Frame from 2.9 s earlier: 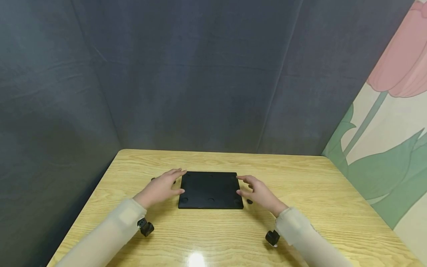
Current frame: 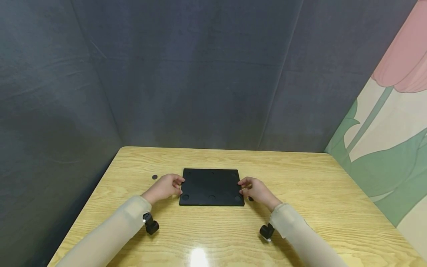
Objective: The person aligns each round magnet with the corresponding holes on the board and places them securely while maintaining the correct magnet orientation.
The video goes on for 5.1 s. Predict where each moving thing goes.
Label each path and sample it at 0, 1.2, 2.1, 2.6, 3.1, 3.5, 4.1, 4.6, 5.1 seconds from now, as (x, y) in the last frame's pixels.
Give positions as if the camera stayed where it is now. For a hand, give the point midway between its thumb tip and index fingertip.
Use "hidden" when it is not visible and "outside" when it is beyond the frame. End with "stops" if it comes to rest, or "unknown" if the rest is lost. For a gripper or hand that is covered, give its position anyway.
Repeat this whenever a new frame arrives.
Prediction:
left hand: (188, 187) (183, 181) (169, 172) (169, 176) (171, 182) (170, 185) (169, 190) stops

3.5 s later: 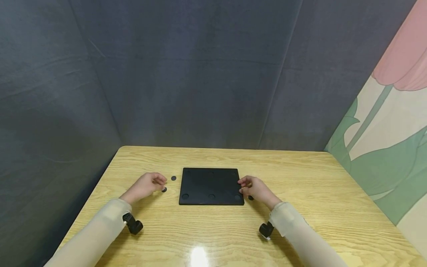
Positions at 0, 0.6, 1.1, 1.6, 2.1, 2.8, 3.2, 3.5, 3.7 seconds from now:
round black magnet: (164, 189) (164, 189) (164, 189) (164, 188) (164, 188) (167, 185) (174, 182) (179, 181) (181, 182)
left hand: (170, 184) (168, 190) (169, 190) (169, 190) (169, 191) (171, 187) (178, 184) (184, 183) (186, 184)

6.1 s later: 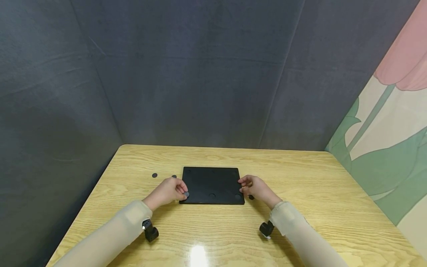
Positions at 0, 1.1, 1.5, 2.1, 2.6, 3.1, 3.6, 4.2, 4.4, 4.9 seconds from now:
left hand: (191, 195) (191, 196) (191, 196) (191, 196) (192, 189) (185, 171) (175, 164) (179, 170) (180, 172) (179, 175)

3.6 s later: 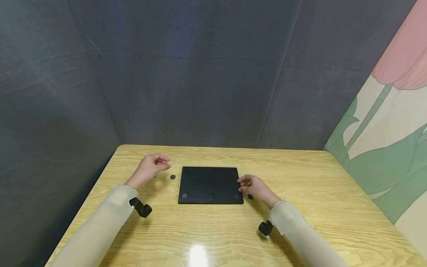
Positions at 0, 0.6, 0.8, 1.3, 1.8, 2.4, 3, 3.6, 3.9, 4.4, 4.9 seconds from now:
left hand: (174, 164) (178, 170) (178, 172) (178, 175) stops

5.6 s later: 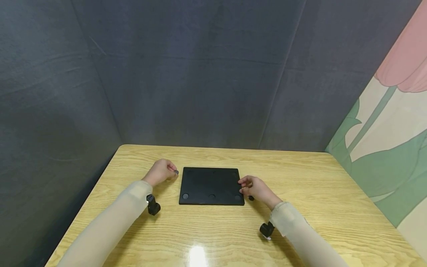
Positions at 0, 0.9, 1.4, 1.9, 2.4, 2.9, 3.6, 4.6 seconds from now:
round black magnet: (176, 172) (187, 166) (189, 167) (189, 170) stops
left hand: (181, 174) (192, 168) (194, 168) (195, 171) stops

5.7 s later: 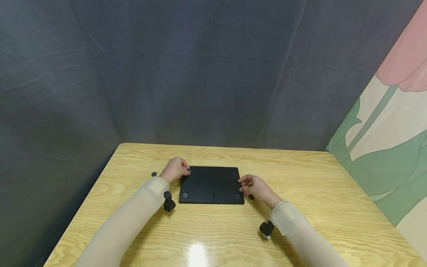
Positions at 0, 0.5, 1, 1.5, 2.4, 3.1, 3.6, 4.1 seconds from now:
left hand: (194, 172) (194, 172) (194, 172) (194, 171) (194, 172) (194, 171) (187, 160) (167, 157)

